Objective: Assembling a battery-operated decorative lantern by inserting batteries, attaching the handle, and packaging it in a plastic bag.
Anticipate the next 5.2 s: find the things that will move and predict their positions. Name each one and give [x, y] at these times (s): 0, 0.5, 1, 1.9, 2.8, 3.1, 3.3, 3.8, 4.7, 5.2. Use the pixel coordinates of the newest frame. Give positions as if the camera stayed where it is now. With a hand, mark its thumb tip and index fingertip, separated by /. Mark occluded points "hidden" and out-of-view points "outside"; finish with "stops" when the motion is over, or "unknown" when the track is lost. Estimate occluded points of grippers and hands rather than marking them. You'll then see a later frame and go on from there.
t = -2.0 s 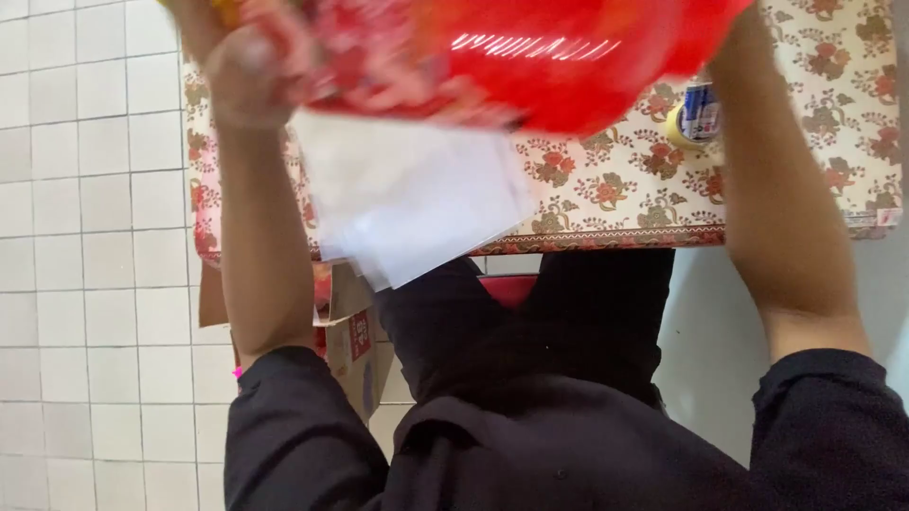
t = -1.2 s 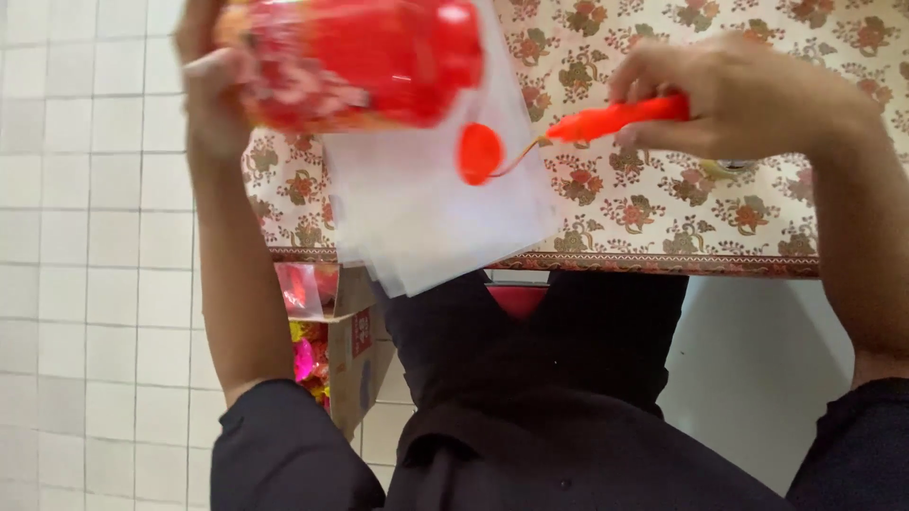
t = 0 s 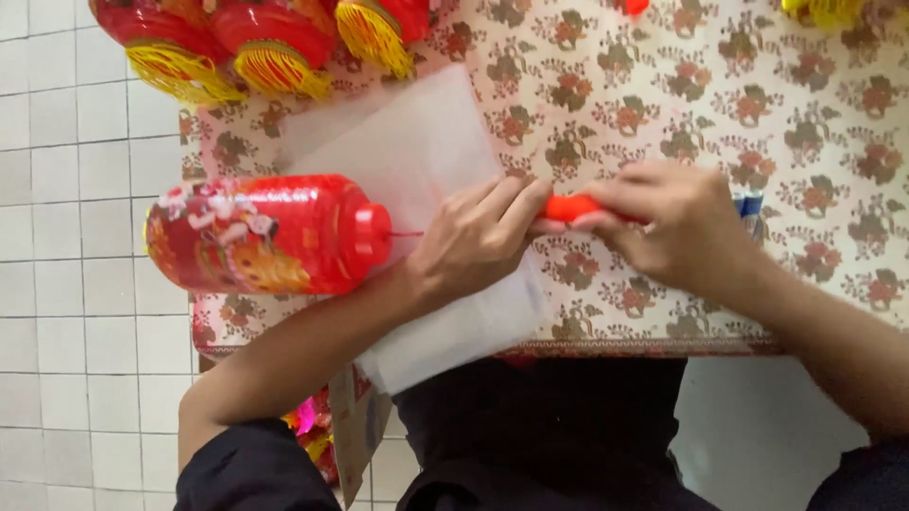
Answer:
orange-red handle tube: [585, 210] [580, 207] [581, 205] [583, 203] [584, 198] [582, 198] [580, 200] [585, 201] [565, 231] [528, 219]
orange-red wired handle cap: [554, 207] [546, 208] [542, 206] [537, 200] [536, 199] [534, 197] [536, 195] [538, 199] [530, 166] [530, 166]
left hand: [568, 227]/[550, 192] [559, 217]/[557, 184] [557, 224]/[549, 188] [546, 208]/[550, 179] [546, 206]/[553, 174] [545, 207]/[547, 174] [545, 207]/[546, 177] [546, 206]/[546, 179] [569, 238]/[566, 172] [545, 249]/[527, 205]
right hand: [580, 222]/[574, 210] [578, 215]/[565, 185] [567, 215]/[567, 183] [563, 214]/[564, 183] [571, 205]/[569, 182] [571, 206]/[568, 181] [569, 209]/[567, 190] [569, 208]/[570, 183] [561, 244]/[569, 209] [690, 199]/[670, 171]

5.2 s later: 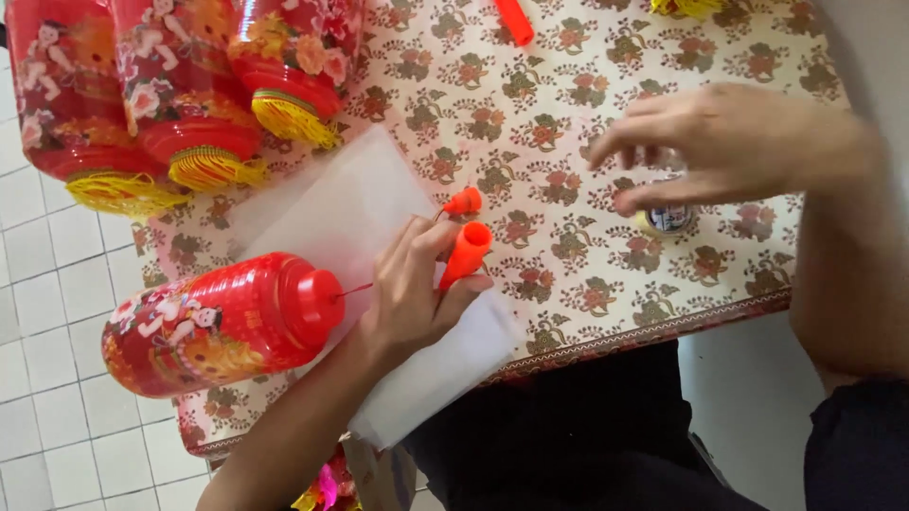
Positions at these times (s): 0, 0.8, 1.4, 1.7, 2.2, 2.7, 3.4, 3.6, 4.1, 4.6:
orange-red handle tube: [466, 254] [474, 273] [483, 259] [479, 251] [476, 264] [475, 260] [479, 232] [477, 234] [468, 255] [481, 260]
blue and white AA battery: [659, 217] [622, 177] [531, 266] [540, 282] [498, 254] [514, 245] [501, 228] [494, 233] hidden hidden
blue and white AA battery: [677, 216] [636, 176] [550, 254] [521, 268] [504, 267] [531, 246] [522, 204] [507, 225] [543, 248] [535, 272]
left hand: [488, 279]/[463, 241] [483, 301]/[493, 243] [490, 262]/[494, 241] [487, 256]/[491, 224] [487, 266]/[489, 235] [483, 266]/[486, 230] [467, 229]/[477, 203] [476, 233]/[479, 211] [462, 248]/[471, 229] [471, 251]/[484, 238]
right hand: [614, 198]/[591, 175] [645, 190]/[625, 163] [559, 268]/[572, 254] [544, 272]/[547, 277] [512, 251]/[514, 242] [548, 233]/[540, 221] [516, 225]/[512, 214] [517, 245]/[515, 230] [559, 279]/[599, 259] [555, 293]/[581, 288]

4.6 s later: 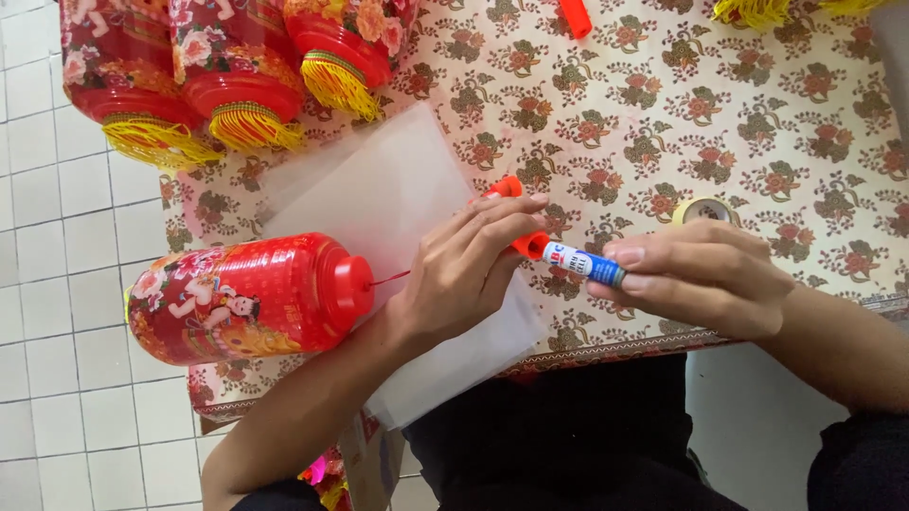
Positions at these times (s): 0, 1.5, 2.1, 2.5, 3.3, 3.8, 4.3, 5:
orange-red handle tube: [528, 244] [590, 177] [575, 201] [563, 213] [582, 208] [571, 209] [564, 221] [562, 232]
orange-red wired handle cap: [507, 187] [521, 198] [513, 207] [534, 217] [523, 214] [528, 215] [520, 230] [527, 235]
blue and white AA battery: [582, 263] [556, 175] hidden hidden hidden hidden hidden hidden
left hand: [519, 234]/[534, 222] [510, 205]/[520, 185] [509, 217]/[516, 191] [517, 229]/[528, 211] [518, 228]/[523, 202] [514, 227]/[524, 203] [531, 237]/[530, 206] [540, 239]/[534, 209]
right hand: [597, 286]/[629, 283] [595, 173]/[584, 189] [557, 212]/[572, 184] [572, 219]/[559, 195] [589, 206]/[576, 190] [590, 200]/[572, 204] [566, 235]/[567, 214] [574, 224]/[558, 225]

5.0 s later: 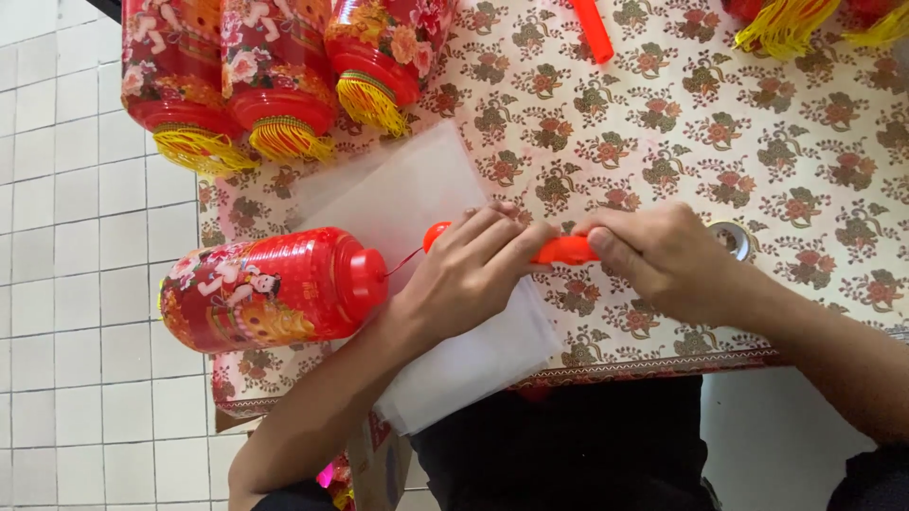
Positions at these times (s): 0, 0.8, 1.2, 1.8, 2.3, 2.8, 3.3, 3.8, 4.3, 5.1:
red decorative lantern: [268, 290] [268, 290] [268, 290] [424, 203] [519, 166] [527, 172] [552, 165] [676, 205] [590, 123] [614, 232]
orange-red handle tube: [579, 250] [575, 245] [598, 196] [646, 164] [672, 121] [701, 135] [647, 141] [625, 109] [708, 90] [732, 121]
orange-red wired handle cap: [545, 251] [550, 246] [556, 178] [657, 94] [674, 66] [713, 88] [648, 102] [626, 95] [708, 69] [787, 95]
left hand: [558, 255]/[553, 226] [559, 266]/[545, 228] [406, 351]/[355, 211] [384, 228]/[366, 175] [454, 178]/[493, 162] [485, 215]/[496, 118] [469, 165]/[499, 117] [608, 342]/[588, 195] [572, 222]/[444, 140] [571, 250]/[514, 175]
right hand: [591, 242]/[576, 243] [579, 243]/[576, 267] [607, 186]/[593, 225] [633, 172]/[623, 156] [672, 126]/[655, 80] [736, 123]/[663, 144] [674, 134]/[620, 165] [686, 115]/[653, 136] [706, 119]/[669, 112] [711, 158]/[749, 121]

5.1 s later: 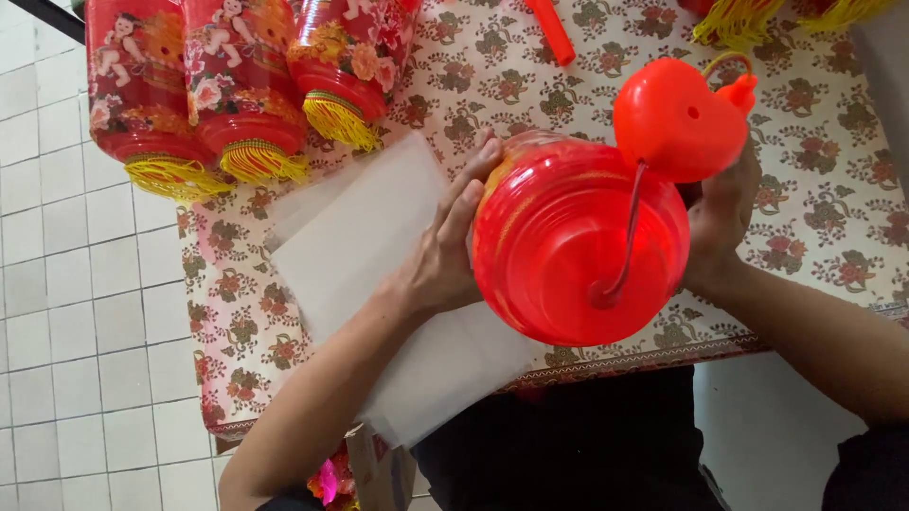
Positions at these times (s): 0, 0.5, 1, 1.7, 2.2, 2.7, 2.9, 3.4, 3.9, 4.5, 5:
red decorative lantern: [579, 238] [584, 238] [586, 236] [522, 155] [454, 171] [387, 188] [382, 177] [361, 204] stops
orange-red handle tube: [690, 121] [708, 144] [695, 148] [665, 157] [622, 158] [602, 208] [602, 211] [573, 228] [552, 239] [559, 224] [577, 223]
orange-red wired handle cap: [739, 94] [729, 96] [713, 105] [674, 105] [597, 144] [542, 205] [542, 207] hidden hidden [530, 229] [535, 230]
left hand: [544, 257]/[474, 192] [545, 267]/[483, 186] [542, 270]/[487, 180] [521, 292]/[412, 146] [426, 272]/[384, 115] [368, 257]/[351, 159] [393, 230]/[388, 163] [548, 229]/[547, 198] [548, 249]/[525, 220] [542, 249]/[524, 209] [543, 249]/[527, 210]
right hand: [673, 158]/[704, 121] [699, 168]/[672, 123] [713, 161]/[678, 157] [677, 158]/[638, 135] [647, 159]/[608, 152] [583, 223]/[566, 192] [585, 217]/[569, 195] [569, 228]/[559, 221] [557, 256]/[552, 227] [565, 233]/[561, 221] [555, 245]/[548, 203]

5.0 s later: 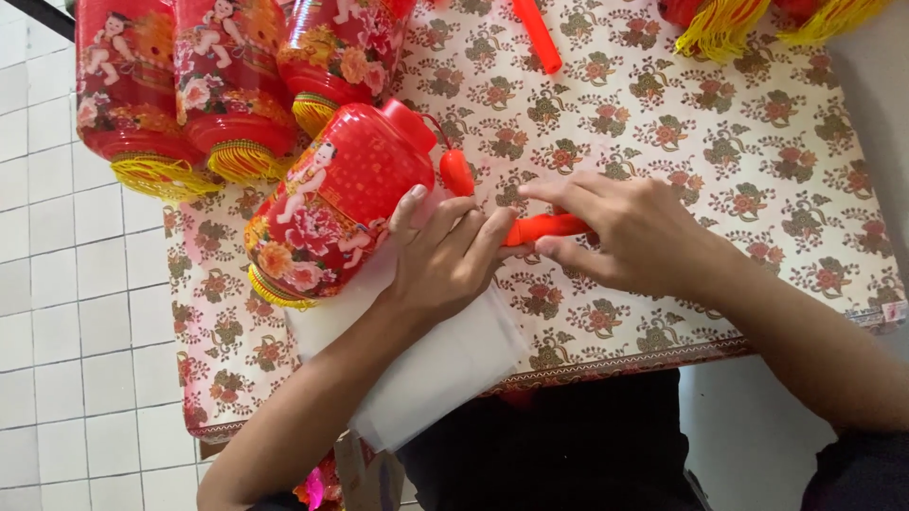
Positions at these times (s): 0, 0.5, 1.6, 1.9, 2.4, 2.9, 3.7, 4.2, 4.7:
orange-red handle tube: [554, 226] [538, 228] [546, 230] [536, 234] [542, 231] [542, 230] [546, 227] [558, 222] [585, 185]
right hand: [532, 248]/[526, 206] [533, 242]/[536, 216] [525, 248]/[531, 212] [523, 241]/[526, 218] [523, 253]/[529, 216] [529, 246]/[528, 216] [532, 242]/[532, 218] [538, 238]/[537, 218] [585, 185]/[558, 171]

